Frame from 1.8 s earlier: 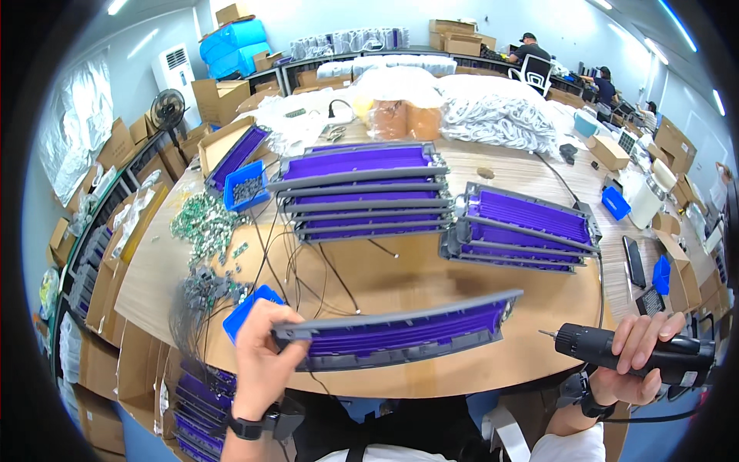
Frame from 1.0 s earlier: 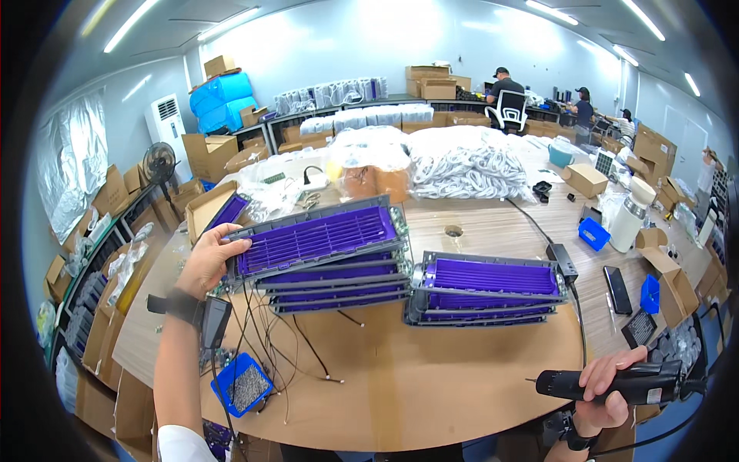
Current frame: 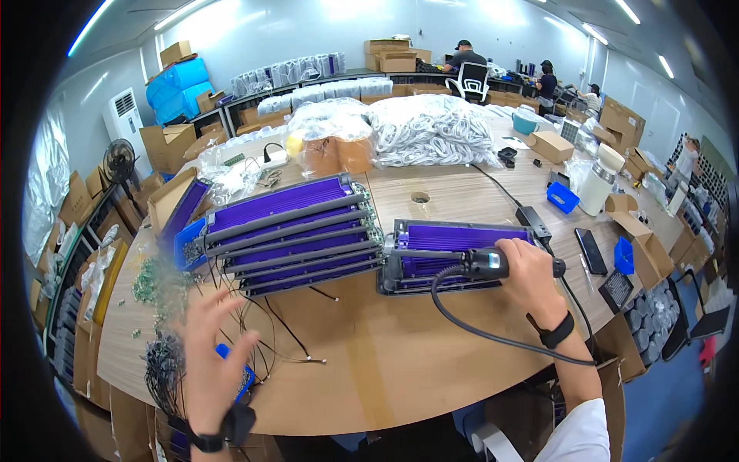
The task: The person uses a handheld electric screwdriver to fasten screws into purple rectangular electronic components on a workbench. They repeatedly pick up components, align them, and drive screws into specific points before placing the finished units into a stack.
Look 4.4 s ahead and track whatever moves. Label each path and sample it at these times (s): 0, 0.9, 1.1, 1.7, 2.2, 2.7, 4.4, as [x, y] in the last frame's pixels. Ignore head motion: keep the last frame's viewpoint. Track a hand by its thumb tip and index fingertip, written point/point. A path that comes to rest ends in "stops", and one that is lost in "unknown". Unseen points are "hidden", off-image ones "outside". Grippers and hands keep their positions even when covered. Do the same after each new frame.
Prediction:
black electric screwdriver: [508, 264] [492, 287] [489, 278] [464, 349] [432, 357] [552, 319] [410, 347]
purple and gray grille panel: [462, 240] [400, 382] [389, 395] [389, 401] [378, 403] [348, 413] [348, 413]
purple and gray grille panel: [445, 267] [458, 259] [457, 258] [415, 318] [370, 347] [347, 355] [347, 355]
left hand: [251, 340]/[237, 302] [345, 421]/[356, 400] [329, 424]/[344, 407] [328, 429]/[342, 412] [335, 429]/[345, 412] [249, 421]/[240, 404] unknown
right hand: [509, 266]/[503, 248] [487, 287]/[480, 275] [489, 277]/[482, 265] [462, 341]/[454, 329] [431, 358]/[420, 341] [515, 313]/[531, 274] [421, 352]/[412, 336]

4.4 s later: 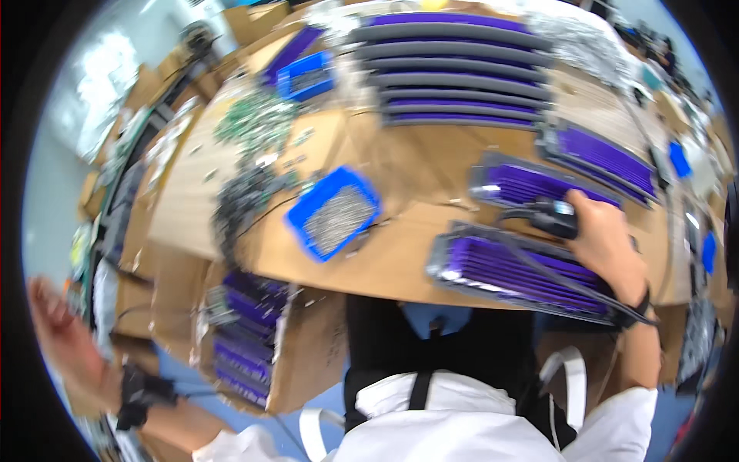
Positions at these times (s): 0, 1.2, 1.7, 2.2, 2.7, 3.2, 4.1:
black electric screwdriver: [568, 222] [565, 225] [564, 236] [567, 245] [571, 251] [559, 271] [528, 234]
small gray switch module with black wire: hidden [128, 192] [169, 206] [250, 260] [250, 189] [149, 282] hidden
right hand: [575, 232]/[577, 208] [576, 244]/[578, 215] [574, 256]/[575, 226] [575, 261]/[577, 233] [574, 266]/[578, 241] [565, 281]/[565, 254] [527, 264]/[529, 214]

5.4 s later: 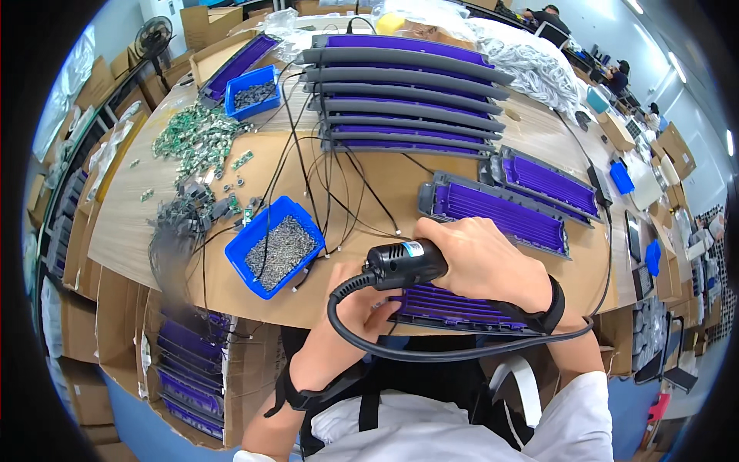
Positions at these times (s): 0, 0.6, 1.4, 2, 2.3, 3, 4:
black electric screwdriver: [413, 262] [410, 278] [410, 270] [383, 260] [379, 260] [370, 267] [370, 265]
purple and gray grille panel: [453, 306] [447, 317] [448, 317] [436, 310] stops
small gray switch module with black wire: hidden hidden [381, 302] [366, 295] stops
left hand: [388, 310]/[395, 292] [389, 330]/[386, 302] [397, 318]/[386, 285] [372, 304]/[370, 277] [374, 307]/[369, 278] [370, 309]/[362, 278] [368, 306]/[364, 277]
right hand: [434, 268]/[430, 243] [426, 282]/[418, 257] [421, 288]/[418, 255] [396, 284]/[393, 245] [395, 283]/[393, 248] [397, 282]/[388, 258] [397, 286]/[384, 257]

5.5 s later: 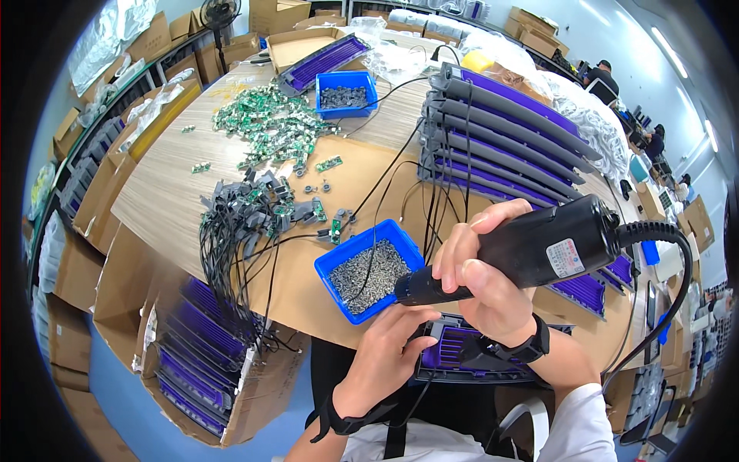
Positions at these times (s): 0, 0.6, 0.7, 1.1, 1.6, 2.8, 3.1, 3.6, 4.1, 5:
black electric screwdriver: [514, 254] [540, 244] [545, 243] [547, 242] [551, 245] [591, 291] [585, 292] [575, 284] [578, 289] [510, 235]
left hand: [433, 338]/[437, 313] [432, 340]/[430, 305] [429, 341]/[423, 299] [430, 341]/[417, 284] [430, 341]/[420, 286] [429, 336]/[429, 314] [429, 337]/[430, 313] [431, 338]/[431, 311] stops
right hand: [454, 266]/[479, 214] [511, 244]/[530, 193] [524, 240]/[538, 189] [530, 239]/[540, 189] [522, 248]/[540, 195] [519, 326]/[543, 268] [510, 326]/[533, 270] [503, 338]/[524, 288] [519, 319]/[538, 259] [456, 242]/[473, 196]

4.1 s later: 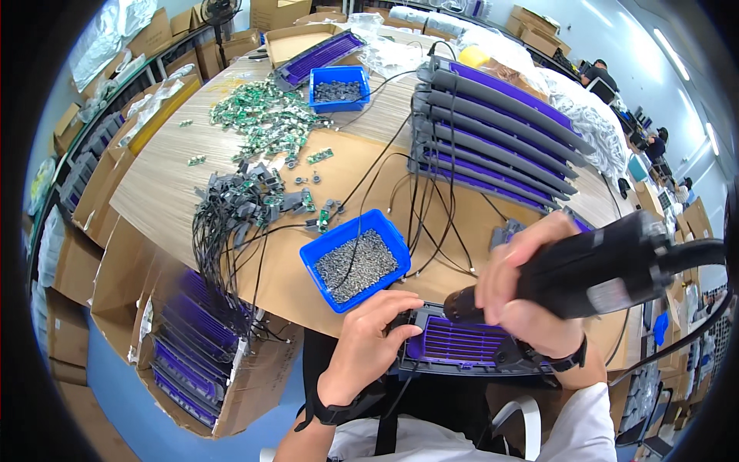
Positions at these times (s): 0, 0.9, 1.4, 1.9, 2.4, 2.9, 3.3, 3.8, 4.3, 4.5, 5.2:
black electric screwdriver: [560, 277] [489, 222] [515, 218] [524, 219] [527, 218] [562, 231] [534, 246] [523, 252] [510, 244] [515, 244] [481, 255]
left hand: [418, 328]/[419, 303] [421, 328]/[422, 303] [418, 330]/[406, 283] [418, 333]/[406, 274] [418, 333]/[408, 277] [416, 328]/[413, 298] [416, 329]/[418, 301] [419, 326]/[417, 300] [419, 325]/[416, 298] [419, 325]/[416, 298] [417, 324]/[411, 304]
right hand: [496, 307]/[517, 246] [434, 228]/[453, 183] [492, 210]/[504, 164] [503, 214]/[515, 167] [493, 222]/[507, 171] [529, 240]/[531, 179] [435, 290]/[457, 227] [423, 298]/[441, 239] [410, 302]/[424, 242] [410, 306]/[423, 251] [409, 317]/[419, 267]

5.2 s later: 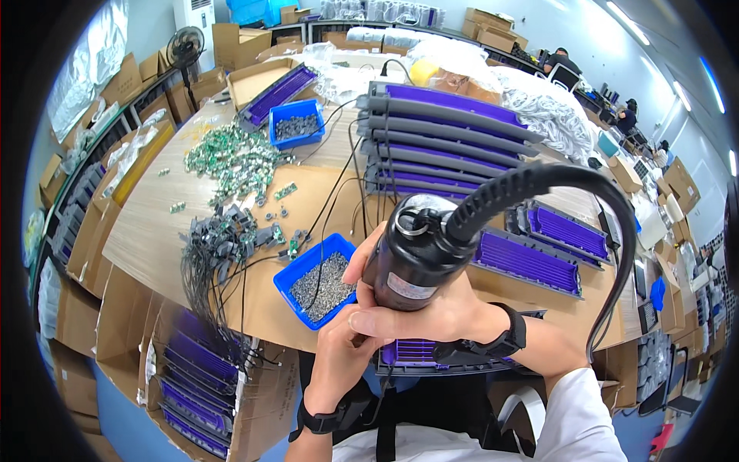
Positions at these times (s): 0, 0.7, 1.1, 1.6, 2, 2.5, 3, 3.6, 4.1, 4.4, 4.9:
black electric screwdriver: [410, 260] [504, 246] [656, 323] [634, 329] [628, 331] [627, 331] [623, 346] [634, 344] stops
purple and gray grille panel: [450, 349] [456, 340] [466, 343] [474, 349] [482, 350] [514, 305] [524, 81] [464, 92] stops
small gray switch module with black wire: hidden [382, 322] [385, 332] [381, 349] [386, 361] hidden hidden hidden hidden hidden hidden
left hand: [389, 333]/[379, 315] [387, 337]/[379, 307] [397, 336]/[384, 316] [391, 354]/[396, 337] [396, 361]/[403, 345] [342, 317]/[340, 285] [383, 40]/[379, 18] [376, 70]/[366, 67] [370, 38]/[358, 39] [491, 243]/[506, 190] [475, 283]/[493, 264]
right hand: [353, 321]/[355, 278] [433, 317]/[431, 241] [655, 324]/[661, 280] [630, 318]/[641, 297] [627, 321]/[636, 300] [616, 324]/[627, 305] [604, 335]/[619, 319] [604, 338]/[619, 319] [612, 337]/[626, 317] [623, 335]/[634, 313] [620, 335]/[630, 318]

